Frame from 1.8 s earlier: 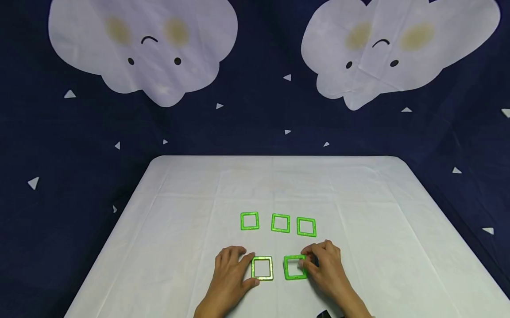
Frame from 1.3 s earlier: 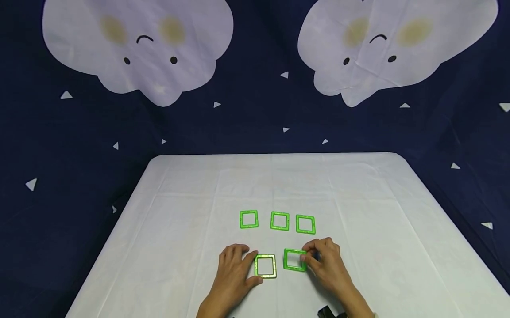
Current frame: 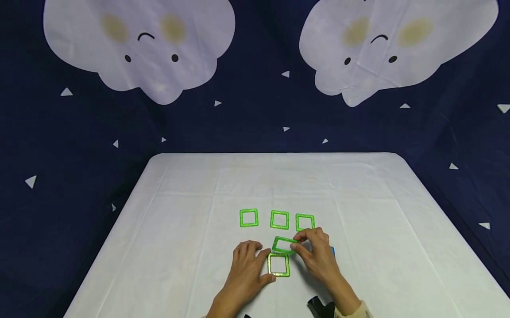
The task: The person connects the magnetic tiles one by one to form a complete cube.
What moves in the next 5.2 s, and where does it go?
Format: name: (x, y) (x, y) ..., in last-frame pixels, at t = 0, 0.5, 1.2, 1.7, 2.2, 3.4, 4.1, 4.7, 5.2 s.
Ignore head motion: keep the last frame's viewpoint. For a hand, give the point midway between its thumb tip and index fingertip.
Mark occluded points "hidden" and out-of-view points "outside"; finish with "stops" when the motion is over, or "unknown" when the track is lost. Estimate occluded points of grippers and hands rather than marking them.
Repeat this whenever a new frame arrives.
green square magnetic tile: (284, 246) (281, 247) (279, 248) (279, 248) (279, 248) (278, 249) (273, 250) (269, 252) (269, 255)
left hand: (274, 265) (271, 264) (270, 265) (269, 259) (270, 245) (273, 247) (269, 250) (265, 256) (265, 258)
right hand: (294, 244) (290, 245) (288, 247) (288, 246) (288, 246) (288, 247) (308, 224) (312, 217) (312, 219)

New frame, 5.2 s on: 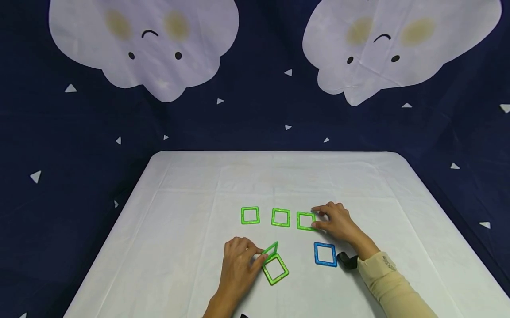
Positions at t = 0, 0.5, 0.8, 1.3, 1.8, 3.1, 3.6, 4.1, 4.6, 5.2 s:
green square magnetic tile: (306, 221) (306, 221) (307, 221) (307, 220) (310, 218) (313, 218) (300, 233) (293, 241) (289, 245) (283, 248)
right hand: (314, 217) (314, 219) (314, 219) (317, 218) (320, 215) (323, 222) (308, 241) (300, 249) (295, 253) (291, 258)

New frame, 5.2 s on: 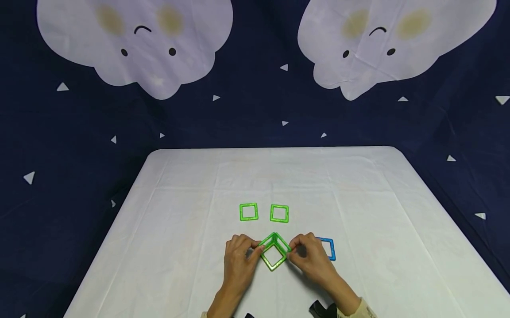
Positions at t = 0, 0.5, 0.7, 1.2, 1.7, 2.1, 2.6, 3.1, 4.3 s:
green square magnetic tile: (267, 243) (268, 243) (268, 242) (268, 242) (268, 246) (268, 249) (270, 250) stops
left hand: (263, 247) (264, 247) (264, 247) (265, 247) (268, 248) (264, 244) (267, 235) (271, 233) (273, 237)
right hand: (290, 254) (290, 254) (290, 254) (290, 253) (290, 251) (291, 249) (292, 244) (289, 241) (291, 231)

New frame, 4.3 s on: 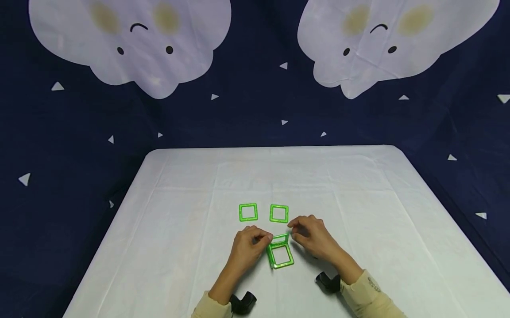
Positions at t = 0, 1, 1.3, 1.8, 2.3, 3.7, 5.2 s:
green square magnetic tile: (279, 214) (278, 214) (278, 214) (278, 213) (279, 213) (286, 215) (287, 239)
left hand: (273, 238) (268, 242) (266, 244) stops
right hand: (291, 232) (284, 212) (284, 212) (285, 210) (285, 209) (296, 215) (295, 243)

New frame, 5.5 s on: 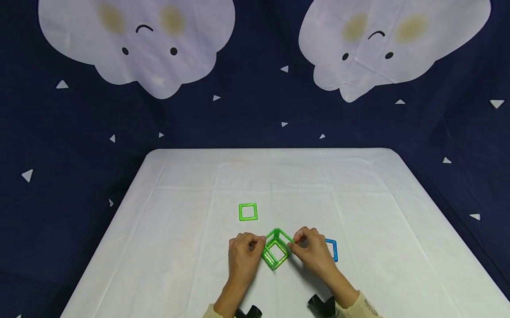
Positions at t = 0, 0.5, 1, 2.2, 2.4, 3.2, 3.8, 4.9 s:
green square magnetic tile: (269, 259) (268, 259) (268, 258) (277, 261) stops
left hand: (264, 242) (264, 240) (263, 238) (272, 237) (275, 240) (275, 245) stops
right hand: (293, 245) (290, 247) (290, 247) (290, 239) (289, 238) (286, 237) (284, 234) (267, 197)

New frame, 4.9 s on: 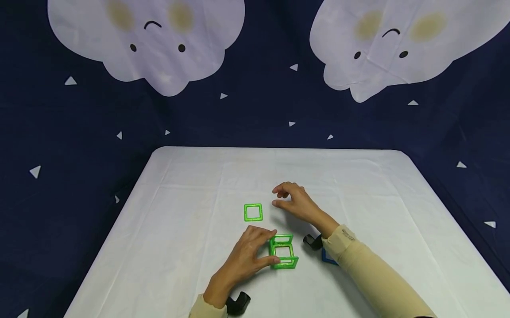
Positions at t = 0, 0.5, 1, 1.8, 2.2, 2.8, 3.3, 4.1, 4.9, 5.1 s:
green square magnetic tile: (253, 212) (253, 212) (253, 212) (253, 212) (254, 211) (254, 210) (254, 210) (256, 208) (269, 200) (274, 199)
right hand: (274, 198) (262, 202) (258, 206) (259, 209) (260, 209) (261, 208) (262, 209) (263, 210) (276, 203) (282, 203)

